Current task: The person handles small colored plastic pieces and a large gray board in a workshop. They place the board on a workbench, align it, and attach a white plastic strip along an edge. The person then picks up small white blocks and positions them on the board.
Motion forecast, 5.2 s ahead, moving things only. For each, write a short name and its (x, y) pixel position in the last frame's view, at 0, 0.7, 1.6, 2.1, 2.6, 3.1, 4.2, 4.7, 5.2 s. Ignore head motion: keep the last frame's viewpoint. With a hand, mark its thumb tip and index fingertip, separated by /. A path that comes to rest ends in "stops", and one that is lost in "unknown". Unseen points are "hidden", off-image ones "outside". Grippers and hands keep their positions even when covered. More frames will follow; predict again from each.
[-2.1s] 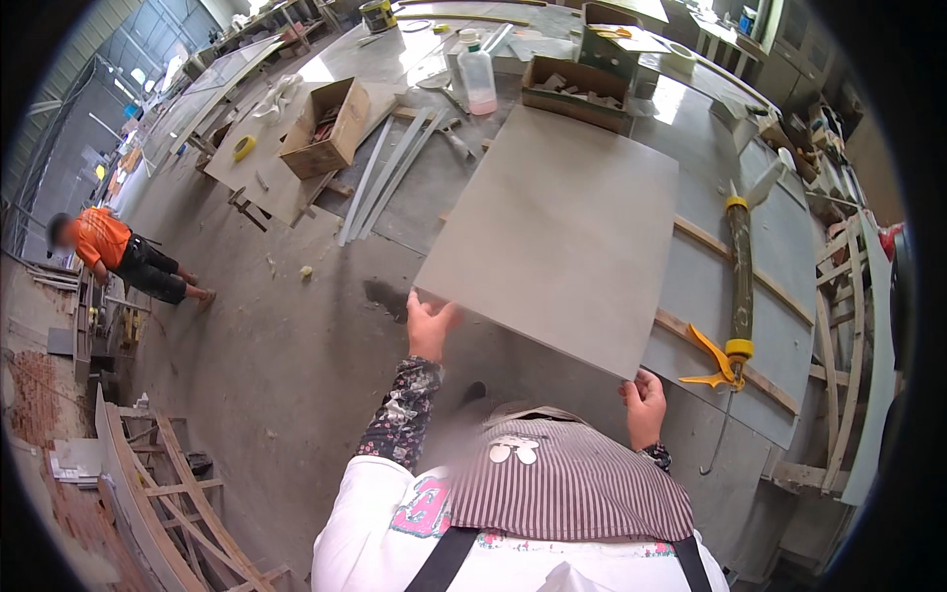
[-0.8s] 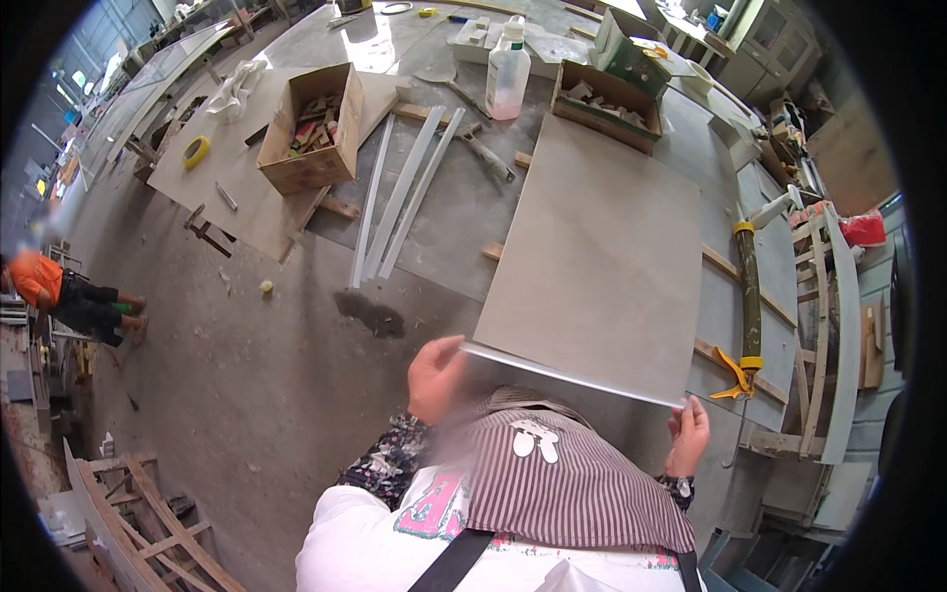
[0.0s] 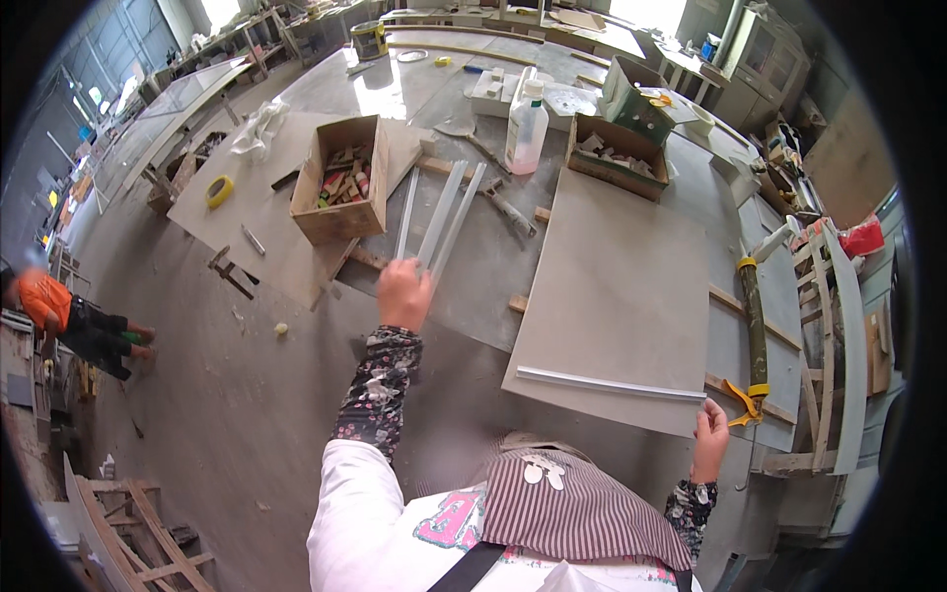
white plastic strip: (611, 385) (607, 417) stops
small white block: hidden hidden hidden hidden (720, 206) (725, 241) stops
left hand: (424, 270)/(418, 261) (347, 185)/(330, 180) (529, 294)/(519, 271) (512, 332)/(501, 325) (591, 274)/(587, 266) (687, 229)/(679, 223) (691, 221)/(667, 228) stops
right hand: (703, 413)/(707, 400) (696, 460)/(701, 450) (635, 172)/(630, 169) (612, 175)/(612, 166) (701, 210)/(702, 212) (696, 254)/(699, 247) stops

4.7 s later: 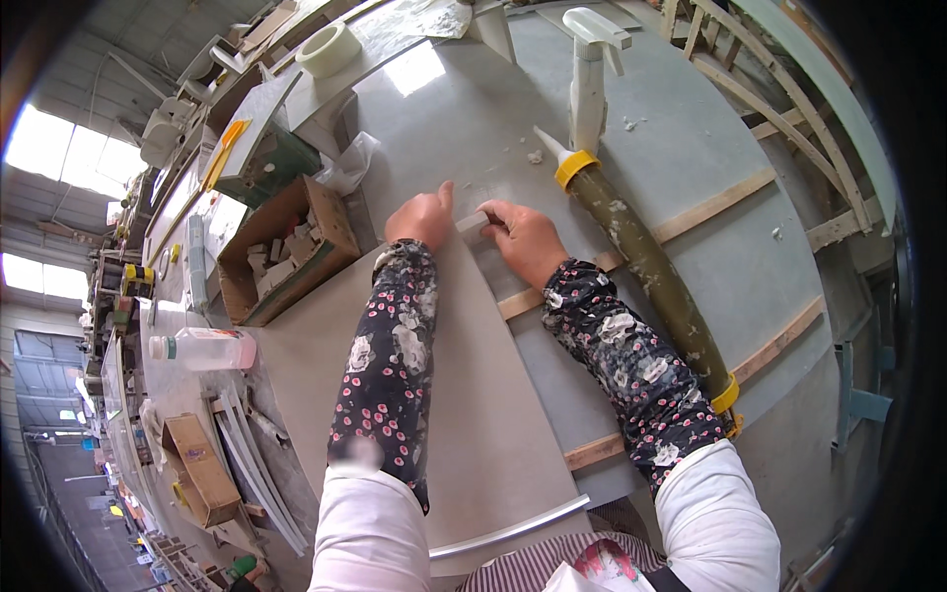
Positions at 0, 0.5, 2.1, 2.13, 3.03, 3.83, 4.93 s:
small white block: (472, 223) (465, 226) hidden hidden (333, 332) hidden hidden
small white block: hidden hidden hidden hidden (273, 375) (278, 335) (274, 342)
left hand: (446, 181)/(437, 214) (448, 184)/(438, 219) (329, 423)/(313, 429) (329, 422)/(314, 428) (270, 384)/(265, 364) (279, 338)/(279, 339) (272, 346)/(274, 343)
right hand: (491, 227)/(484, 210) (489, 232)/(478, 212) (314, 237)/(311, 223) (320, 236)/(317, 224) (271, 373)/(276, 363) (278, 304)/(284, 293) (285, 280)/(316, 270)

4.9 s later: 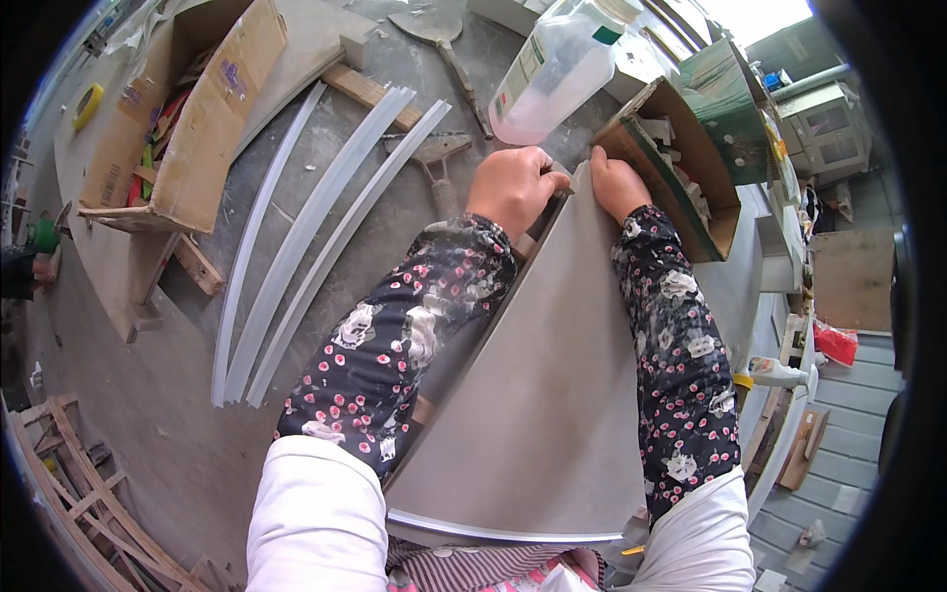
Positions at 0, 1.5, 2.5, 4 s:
small white notched block: hidden hidden (674, 128) (358, 457)
left hand: (563, 180)/(549, 170) (397, 396)/(400, 378) (324, 445)/(329, 432) (340, 460)/(346, 441)
right hand: (595, 148)/(596, 174) (651, 166)/(664, 147) (669, 145)/(678, 142) (397, 452)/(394, 445)

